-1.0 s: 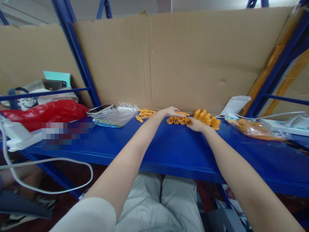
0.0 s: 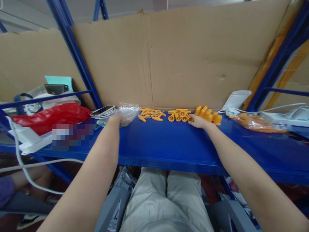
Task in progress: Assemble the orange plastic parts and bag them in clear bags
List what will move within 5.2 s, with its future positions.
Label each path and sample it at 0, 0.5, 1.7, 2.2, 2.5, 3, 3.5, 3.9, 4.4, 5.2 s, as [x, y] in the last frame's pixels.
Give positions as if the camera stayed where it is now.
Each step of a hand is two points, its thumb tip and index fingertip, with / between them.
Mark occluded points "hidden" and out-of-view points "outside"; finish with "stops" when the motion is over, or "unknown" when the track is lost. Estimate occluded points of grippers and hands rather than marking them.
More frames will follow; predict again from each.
clear plastic bag with colorful header: [124, 115] [124, 114] [149, 117] stops
orange T-shaped plastic handle: [189, 118] [189, 118] [189, 118] [189, 118] [189, 118] [189, 117] [190, 116] [191, 113] [193, 103] [175, 116]
left hand: [133, 121]/[125, 117] [129, 116]/[126, 118] [145, 126]/[149, 122] [167, 122]/[166, 117] [170, 125]/[165, 114] [162, 120]/[163, 117] [161, 121]/[163, 121] [161, 120]/[162, 121] [161, 121]/[162, 123] [162, 118]/[162, 121]
right hand: [189, 121]/[187, 114] [189, 121]/[186, 115] [188, 121]/[187, 114] [188, 121]/[187, 114] [188, 121]/[186, 115] [186, 120]/[187, 115] [189, 119]/[190, 118] [194, 114]/[193, 114] [196, 107]/[196, 101] [179, 111]/[175, 108]

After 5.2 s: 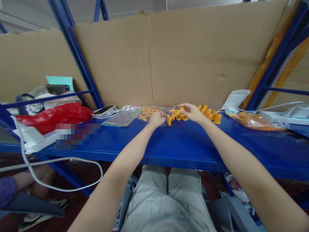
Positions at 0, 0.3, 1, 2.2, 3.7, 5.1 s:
clear plastic bag with colorful header: [151, 116] [152, 117] [152, 118] [155, 119] [158, 119] [157, 120]
orange T-shaped plastic handle: [176, 115] [173, 116] [171, 118] [159, 123] [155, 121] [152, 125]
left hand: [163, 117]/[163, 120] [164, 116]/[164, 119] [167, 115]/[168, 118] [146, 121]/[143, 120] [143, 122]/[139, 120] [141, 120]/[141, 120]
right hand: [180, 110]/[176, 107] [175, 113]/[175, 111] [170, 122]/[167, 118] [167, 125]/[163, 123] [161, 121]/[159, 119] [159, 127]/[155, 125]

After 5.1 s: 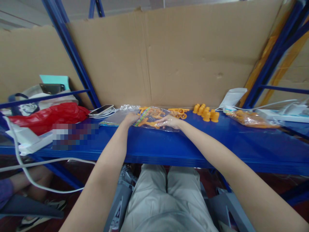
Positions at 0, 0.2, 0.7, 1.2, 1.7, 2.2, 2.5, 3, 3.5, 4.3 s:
left hand: [139, 119]/[139, 119] [139, 119]/[139, 121] [142, 111]/[141, 109] [151, 114]/[149, 110] [149, 114]/[146, 110] [149, 115]/[147, 110] stops
right hand: [157, 126]/[153, 124] [157, 126]/[152, 123] [156, 126]/[151, 122] [157, 127]/[155, 126] [181, 111]/[181, 111] [181, 114]/[181, 112] [183, 115]/[179, 113] [183, 112]/[181, 111] [180, 113]/[183, 113] [181, 114]/[185, 112]

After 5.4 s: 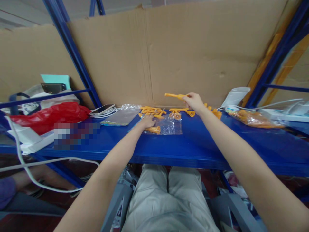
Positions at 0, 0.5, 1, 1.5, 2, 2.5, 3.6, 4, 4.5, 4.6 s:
orange T-shaped plastic handle: [178, 97] [184, 116] [173, 119] [170, 122] [169, 121] [170, 120] [169, 121] [168, 121] [165, 120] [164, 121]
left hand: [155, 120]/[153, 118] [155, 120]/[154, 118] [156, 118]/[154, 116] [158, 117]/[156, 117] [160, 117]/[160, 117] [163, 117]/[163, 118] [163, 115]/[164, 116] [163, 115]/[163, 113] [162, 114]/[164, 115] [161, 114]/[162, 113]
right hand: [182, 98]/[183, 100] [189, 112]/[188, 112] [178, 119]/[176, 117] [173, 123]/[176, 121] [172, 123]/[170, 121] [171, 122]/[170, 120] [168, 122]/[168, 119] [165, 122]/[165, 121] [162, 122]/[164, 122] [161, 122]/[164, 122]

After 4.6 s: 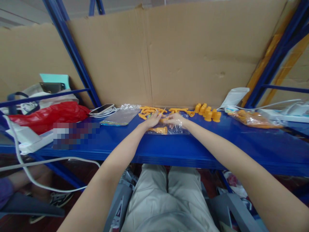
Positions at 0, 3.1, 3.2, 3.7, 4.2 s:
left hand: [161, 113]/[162, 113] [148, 104]/[151, 109] unknown
right hand: [161, 121]/[164, 122] [165, 122]/[166, 122] [164, 123]/[166, 122] [163, 128]/[162, 127] [163, 129]/[162, 130]

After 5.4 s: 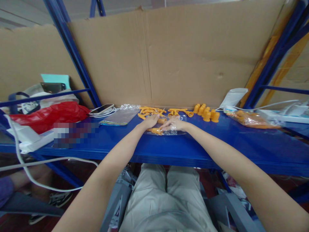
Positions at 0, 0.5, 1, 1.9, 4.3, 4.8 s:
orange T-shaped plastic handle: [185, 111] [185, 111] [186, 112] [191, 121] [182, 123] [173, 118]
right hand: [160, 131]/[160, 131] [179, 108]/[178, 111] [185, 118]/[182, 115] [185, 120]/[183, 119] [187, 125]/[187, 125] [178, 121]/[178, 122]

